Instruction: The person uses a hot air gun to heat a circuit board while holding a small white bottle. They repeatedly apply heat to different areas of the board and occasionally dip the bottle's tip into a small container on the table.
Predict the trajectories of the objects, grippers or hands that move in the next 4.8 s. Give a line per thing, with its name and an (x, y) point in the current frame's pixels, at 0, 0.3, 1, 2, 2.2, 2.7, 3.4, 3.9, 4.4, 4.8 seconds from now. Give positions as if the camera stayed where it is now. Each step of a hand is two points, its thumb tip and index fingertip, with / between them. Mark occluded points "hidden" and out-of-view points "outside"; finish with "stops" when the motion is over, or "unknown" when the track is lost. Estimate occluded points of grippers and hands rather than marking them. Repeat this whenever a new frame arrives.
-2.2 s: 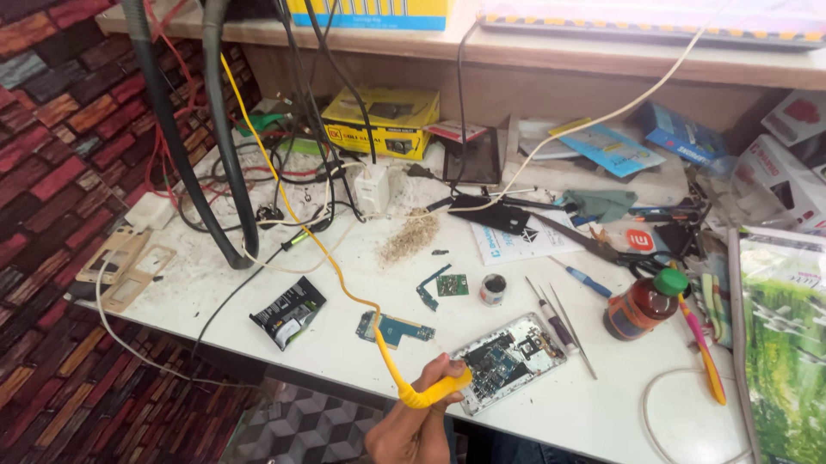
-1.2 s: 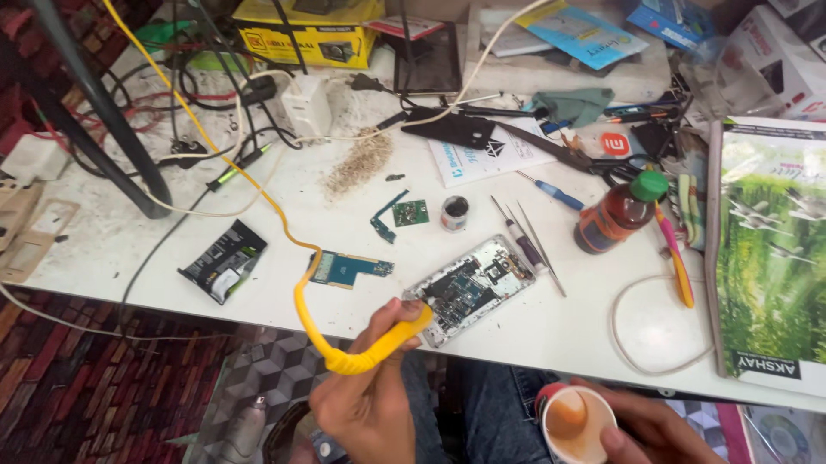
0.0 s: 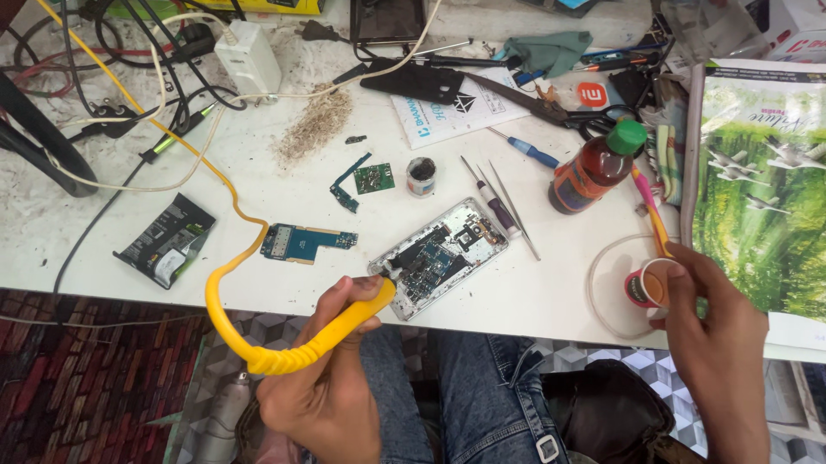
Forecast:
yellow soldering iron: (357, 313) (361, 314) (348, 293) (467, 348) (530, 250) (505, 116) (533, 91) (503, 101) (570, 74) (576, 89)
red paper cup of tea: (656, 284) (656, 285) (642, 299) stops
purple screwdriver with white cap: (497, 208) (497, 208) (497, 208) (497, 208) (497, 208) (497, 208) (497, 208) (497, 208) (472, 188) (479, 193)
left hand: (357, 304)/(343, 272) (360, 306)/(351, 275) (349, 297)/(347, 266) (455, 329)/(452, 314) (480, 334)/(482, 305) (482, 363)/(515, 322) (502, 357)/(524, 316) (518, 272)/(514, 226) (519, 237)/(515, 216) (514, 249)/(516, 235)
right hand: (675, 267)/(672, 250) (683, 280)/(705, 258) (552, 288)/(562, 257) (470, 325)/(475, 285) (495, 241)/(521, 206) (463, 125)/(478, 105) (492, 104)/(512, 83) (465, 119)/(479, 92) (523, 84)/(551, 55) (533, 101)/(565, 66)

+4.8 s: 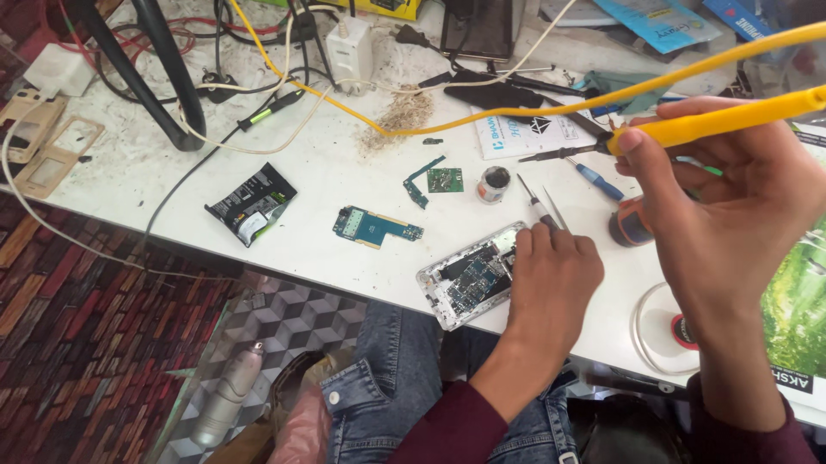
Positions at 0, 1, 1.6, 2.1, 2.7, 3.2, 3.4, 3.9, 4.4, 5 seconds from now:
yellow soldering iron: (678, 130) (618, 234) (618, 263) (629, 272) (611, 288) (602, 265) (600, 281) (609, 280) stops
purple screwdriver with white cap: (541, 211) (383, 349) (393, 365) (389, 367) (390, 290) (428, 285) (427, 282) (427, 281) (432, 283) (425, 283)
left hand: (561, 271)/(566, 258) (367, 368)/(366, 357) (394, 373)/(394, 357) (393, 369)/(392, 352) (389, 290)/(379, 266) (422, 280)/(431, 265) (422, 278)/(430, 263) (425, 279)/(428, 258) (432, 281)/(434, 261) (421, 279)/(425, 257)
right hand: (633, 135)/(670, 108) (579, 241)/(601, 213) (581, 269)/(601, 246) (593, 276)/(620, 248) (574, 287)/(601, 263) (565, 273)/(579, 253) (562, 280)/(579, 261) (571, 279)/(584, 263) (575, 279)/(591, 263) (574, 280)/(591, 265)

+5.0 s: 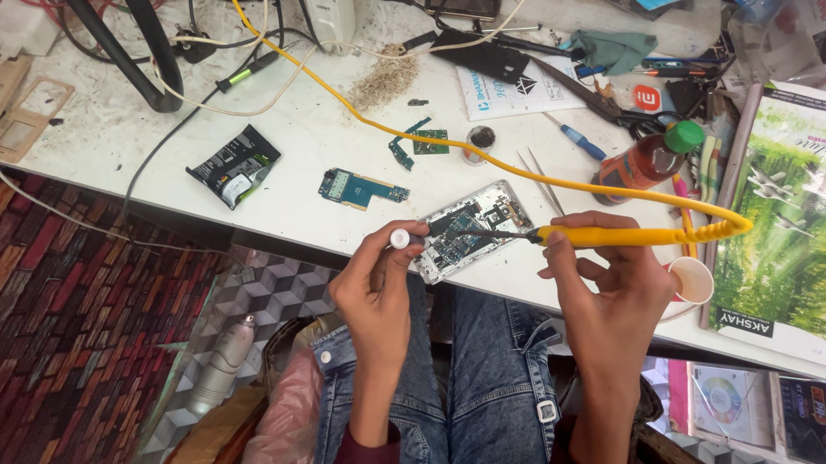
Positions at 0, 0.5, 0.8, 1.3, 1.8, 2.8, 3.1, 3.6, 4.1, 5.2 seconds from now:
yellow soldering iron: (590, 237) (590, 236) (591, 236) (591, 236) (591, 236) (573, 239) (571, 239) (587, 236) (601, 232) (564, 355)
left hand: (408, 240)/(412, 219) (415, 241)/(418, 219) (412, 241)/(418, 220) (413, 241)/(416, 219) (411, 240)/(415, 219) (406, 243)/(421, 235) (415, 259)/(429, 242) (418, 262)/(433, 244) (416, 249)/(427, 240) (412, 250)/(425, 242)
right hand: (556, 236)/(572, 222) (555, 237)/(571, 222) (556, 236)/(572, 221) (557, 236)/(572, 222) (557, 236)/(573, 222) (545, 230)/(546, 223) (541, 231)/(546, 225) (558, 229)/(561, 218) (583, 226)/(583, 216) (544, 346)/(554, 341)

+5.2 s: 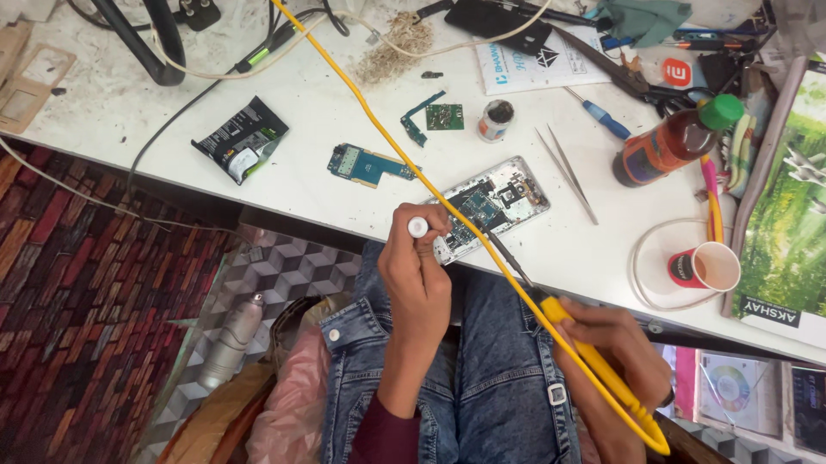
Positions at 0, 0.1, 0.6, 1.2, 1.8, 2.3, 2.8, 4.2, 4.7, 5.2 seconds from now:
yellow soldering iron: (578, 342) (582, 353) (579, 372) (605, 360) (625, 363) (585, 365) (601, 370) (643, 57) (660, 179) (640, 193)
left hand: (423, 231)/(436, 223) (423, 238)/(438, 224) (430, 235)/(444, 227) (431, 239)/(447, 228) (432, 241)/(445, 227) (430, 234)/(444, 223) (430, 238)/(444, 223) (427, 238)/(441, 228) (419, 224)/(433, 223) (415, 214)/(427, 219)
right hand: (557, 331)/(568, 327) (556, 341)/(567, 341) (554, 362)/(570, 362) (594, 349)/(605, 361) (625, 340)/(627, 355) (561, 369)/(569, 356) (577, 377)/(589, 355) (610, 49)/(659, 8) (644, 151)/(681, 145) (629, 172)/(661, 165)

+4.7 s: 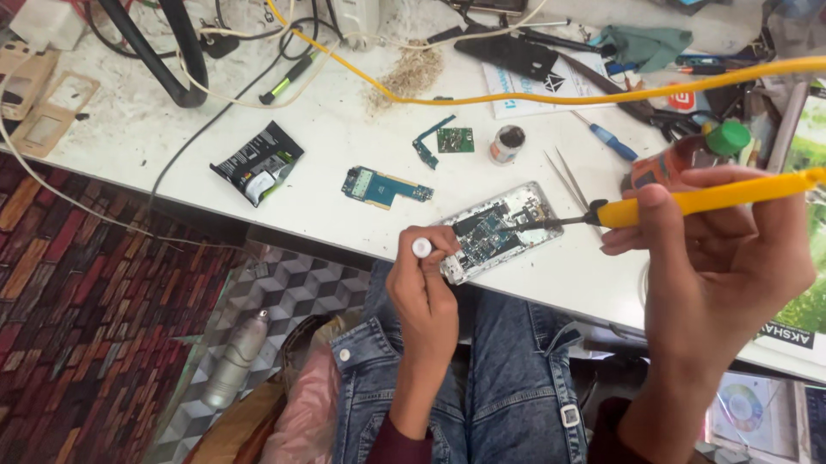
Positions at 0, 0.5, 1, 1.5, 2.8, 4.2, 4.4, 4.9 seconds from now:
yellow soldering iron: (671, 204) (651, 216) (660, 218) (640, 223) (631, 224) (624, 231) stops
purple screwdriver with white cap: (426, 249) (419, 242) (416, 241) (413, 240) (448, 249) (426, 247) stops
right hand: (655, 177)/(691, 172) (639, 196)/(671, 189) (642, 198)/(672, 192) (614, 219)/(656, 197) (599, 226)/(642, 200) (592, 232)/(626, 216) stops

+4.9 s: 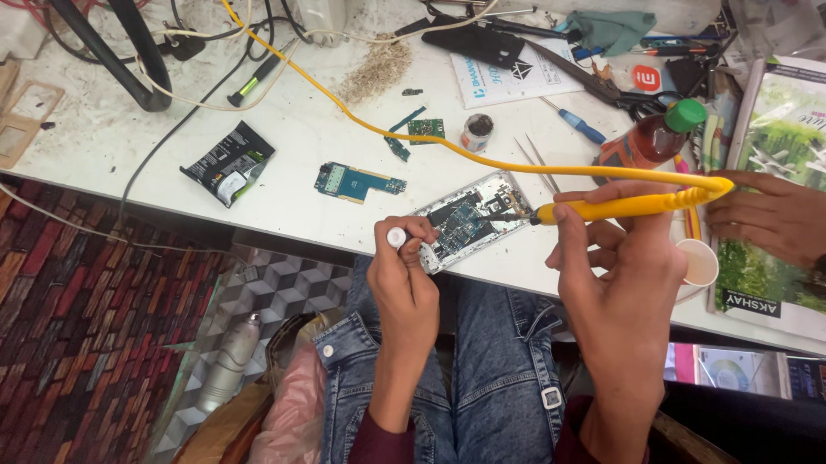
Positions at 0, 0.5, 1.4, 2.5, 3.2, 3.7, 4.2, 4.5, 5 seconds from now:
left hand: (408, 251)/(421, 232) (406, 242)/(418, 232) (406, 237)/(417, 232) stops
right hand: (562, 212)/(594, 195) (562, 212)/(594, 195) (562, 209)/(597, 191) (567, 207)/(608, 187) stops

